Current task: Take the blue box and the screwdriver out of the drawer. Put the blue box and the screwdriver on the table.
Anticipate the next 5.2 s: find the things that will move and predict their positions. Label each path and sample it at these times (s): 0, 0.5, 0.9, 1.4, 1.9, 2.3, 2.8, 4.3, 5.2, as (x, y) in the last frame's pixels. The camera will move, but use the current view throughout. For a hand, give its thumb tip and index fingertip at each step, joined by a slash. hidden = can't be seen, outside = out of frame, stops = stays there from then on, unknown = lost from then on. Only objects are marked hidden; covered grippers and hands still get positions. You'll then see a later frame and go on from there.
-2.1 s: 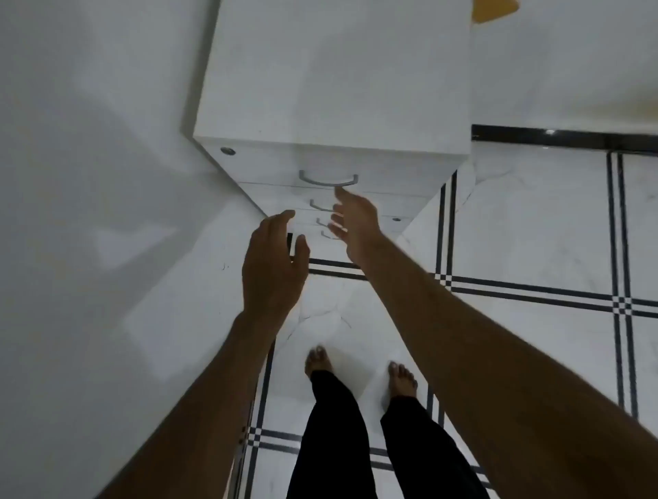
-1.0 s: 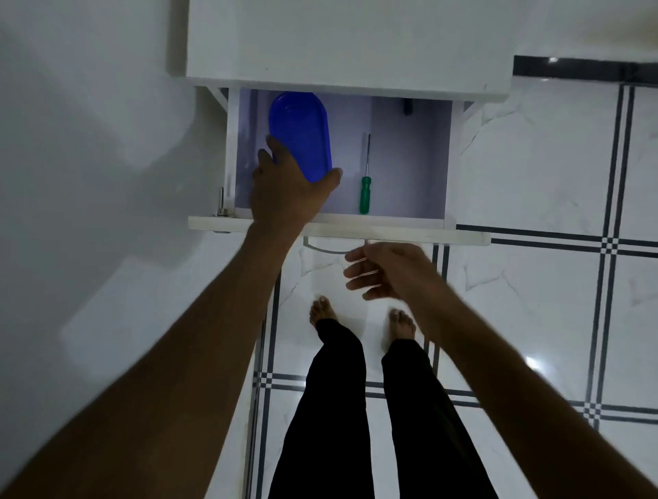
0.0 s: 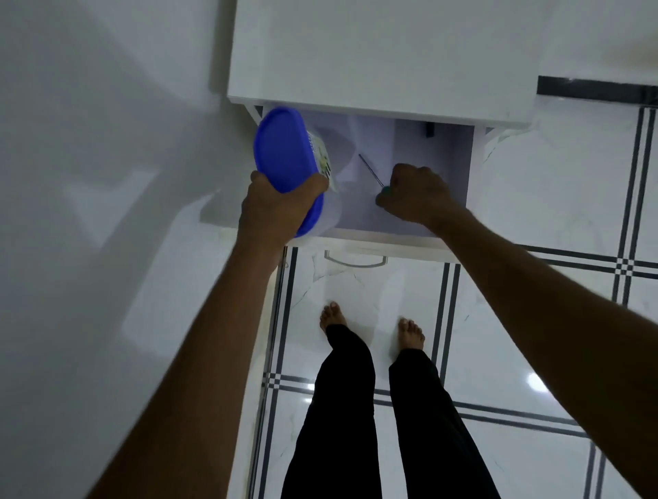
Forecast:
white top drawer: (357, 201) (362, 208) (364, 183) (370, 131) (431, 136) (431, 136) hidden hidden hidden
plastic box with blue lid: (293, 172) (260, 214) (274, 198) (275, 175) (376, 144) outside hidden outside outside
green-handled screwdriver: (383, 188) (408, 262) (419, 206) (433, 109) (582, 182) outside hidden outside outside
left hand: (322, 184)/(284, 177) (305, 251)/(232, 217) (314, 235)/(240, 191) (311, 211)/(236, 161) (430, 215)/(343, 105) outside unknown
right hand: (380, 195)/(396, 190) (404, 272)/(383, 272) (402, 216)/(392, 210) (418, 126)/(408, 119) (557, 190)/(547, 186) outside unknown

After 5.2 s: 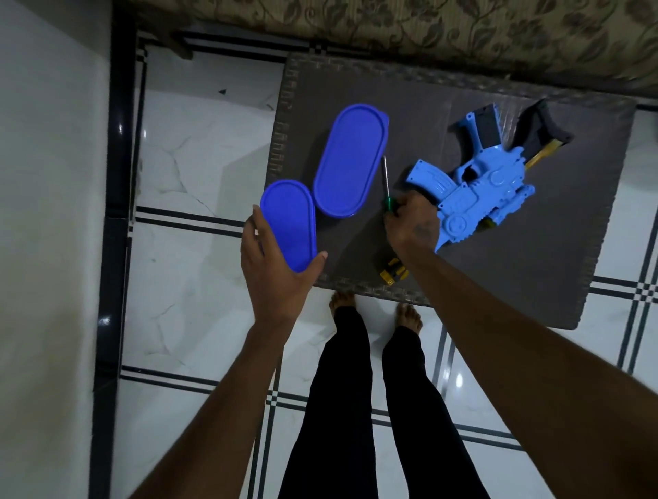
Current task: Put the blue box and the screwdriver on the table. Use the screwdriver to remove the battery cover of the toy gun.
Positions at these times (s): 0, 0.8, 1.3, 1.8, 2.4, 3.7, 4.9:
plastic box with blue lid: (289, 226) (289, 240) stops
plastic box with blue lid: (351, 160) (351, 160) (351, 160) (351, 160) (351, 160) (351, 160) (374, 131)
blue toy gun: (480, 190) (480, 190) (480, 190) (480, 190) (480, 190) (463, 203) (508, 197)
black battery cover: (487, 125) hidden hidden hidden hidden hidden (523, 102)
left hand: (327, 248)/(257, 210) outside unknown
right hand: (388, 211)/(399, 204) outside unknown

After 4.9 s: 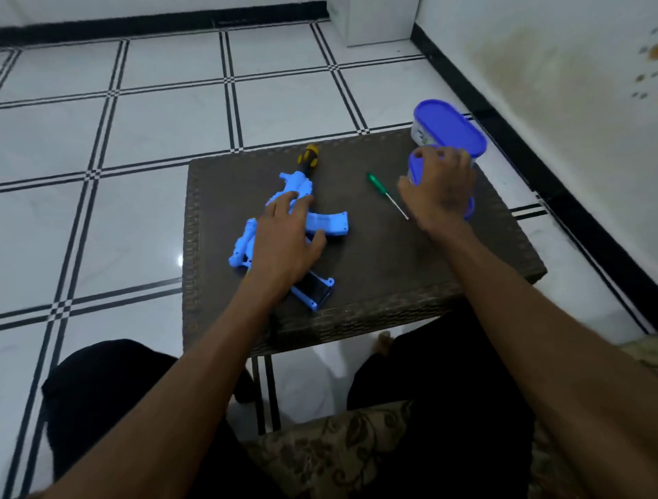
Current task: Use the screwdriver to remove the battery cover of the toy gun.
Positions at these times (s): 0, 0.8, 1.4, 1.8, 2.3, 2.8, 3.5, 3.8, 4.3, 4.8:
plastic box with blue lid: (447, 130) (447, 135) (421, 140) (426, 143) stops
plastic box with blue lid: (442, 188) (488, 213) stops
green-handled screwdriver: (387, 194) (383, 195) (378, 194) (341, 199) (345, 234) (343, 266) (333, 266) (332, 268) (335, 269) (319, 259)
left hand: (320, 232)/(305, 203) (377, 196)/(389, 186) (374, 194)/(371, 193) (342, 192)/(341, 201) (287, 285)/(264, 260) (314, 304)/(301, 257) (313, 287)/(305, 252) (312, 288)/(297, 243) stops
right hand: (402, 179)/(419, 157) (446, 153)/(469, 125) (420, 148)/(433, 125) (345, 220)/(345, 213) (365, 233)/(366, 226) (338, 259)/(339, 242) (330, 253)/(327, 227) (328, 258)/(327, 227) (325, 257)/(334, 248) (304, 253)/(305, 238)

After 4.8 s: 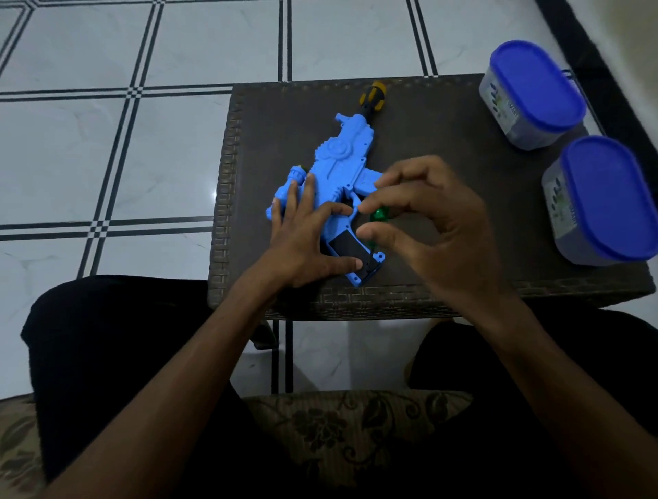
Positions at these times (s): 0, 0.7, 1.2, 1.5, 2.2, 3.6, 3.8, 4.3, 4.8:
green-handled screwdriver: (375, 231) (383, 241) (383, 246) (382, 238) (379, 242) (377, 243) (380, 240) (380, 244) (377, 248)
right hand: (361, 223)/(365, 204) (376, 223)/(385, 189) (374, 230)/(392, 192) (371, 234)/(369, 202) (376, 224)/(379, 192) (380, 229)/(381, 198) (387, 224)/(387, 194) (385, 231)/(387, 204) (387, 231)/(376, 210)

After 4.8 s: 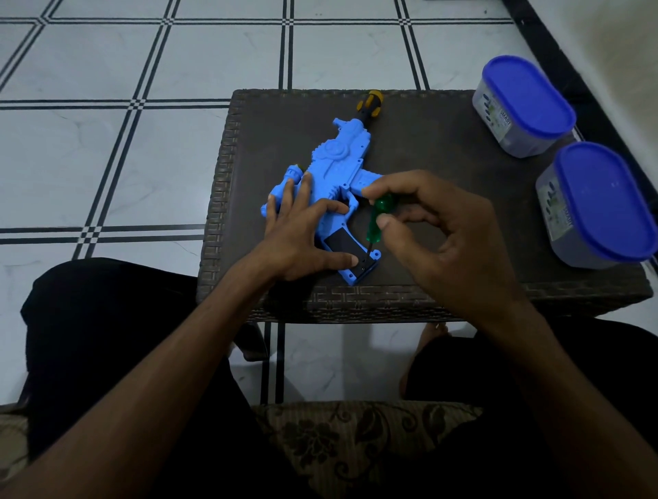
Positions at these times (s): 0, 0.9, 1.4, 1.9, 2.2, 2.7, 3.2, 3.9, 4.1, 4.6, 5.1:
green-handled screwdriver: (374, 235) (374, 230) (375, 233) (378, 230) (375, 237) (374, 236) (373, 235) (374, 236) (376, 234) (381, 230) (443, 172)
right hand: (384, 218)/(373, 195) (378, 215)/(379, 181) (375, 216)/(377, 190) (382, 212)/(383, 190) (375, 224)/(376, 201) (380, 220)/(368, 203) (378, 219)/(366, 200) (368, 227)/(370, 200) (374, 223)/(381, 185) (384, 216)/(386, 191) (460, 151)/(479, 124)

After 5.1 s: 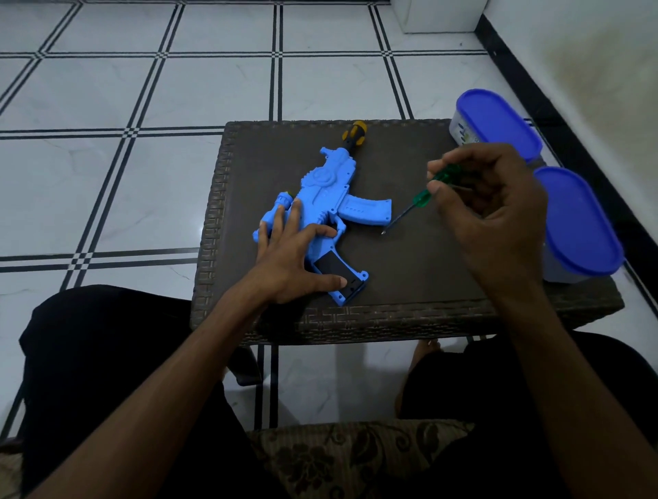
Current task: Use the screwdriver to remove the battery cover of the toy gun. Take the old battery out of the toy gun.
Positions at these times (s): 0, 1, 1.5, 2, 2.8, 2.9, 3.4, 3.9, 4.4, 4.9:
green-handled screwdriver: (419, 201) (427, 208) (420, 218) (418, 218) (418, 218) (418, 218) (418, 218) (421, 198) (400, 239) (370, 252)
blue toy gun: (317, 204) (316, 200) (313, 198) (309, 203) (308, 203) (308, 202) (306, 201) (297, 200) stops
black battery cover: (338, 275) (342, 270) (346, 266) (348, 268) (395, 232) (405, 243) (395, 243) (395, 243) (395, 243) hidden
tiny screw: (382, 234) (412, 207) (422, 198) (422, 198) (422, 198) (422, 198) hidden hidden hidden hidden
left hand: (342, 281)/(337, 232) (347, 275)/(337, 228) (349, 276)/(335, 224) (328, 270)/(330, 222) (328, 269)/(326, 222) (327, 268)/(325, 221) (327, 266)/(321, 220) (327, 276)/(322, 238) (335, 280)/(331, 258) (333, 279)/(329, 263)
right hand: (434, 181)/(449, 158) (435, 217)/(436, 211) (416, 229)/(412, 225) (365, 287)/(344, 255) (424, 238)/(406, 220) (427, 254)/(417, 232) (427, 222)/(428, 197) (434, 205)/(427, 191) (409, 235)/(396, 229) (377, 245)/(361, 229)

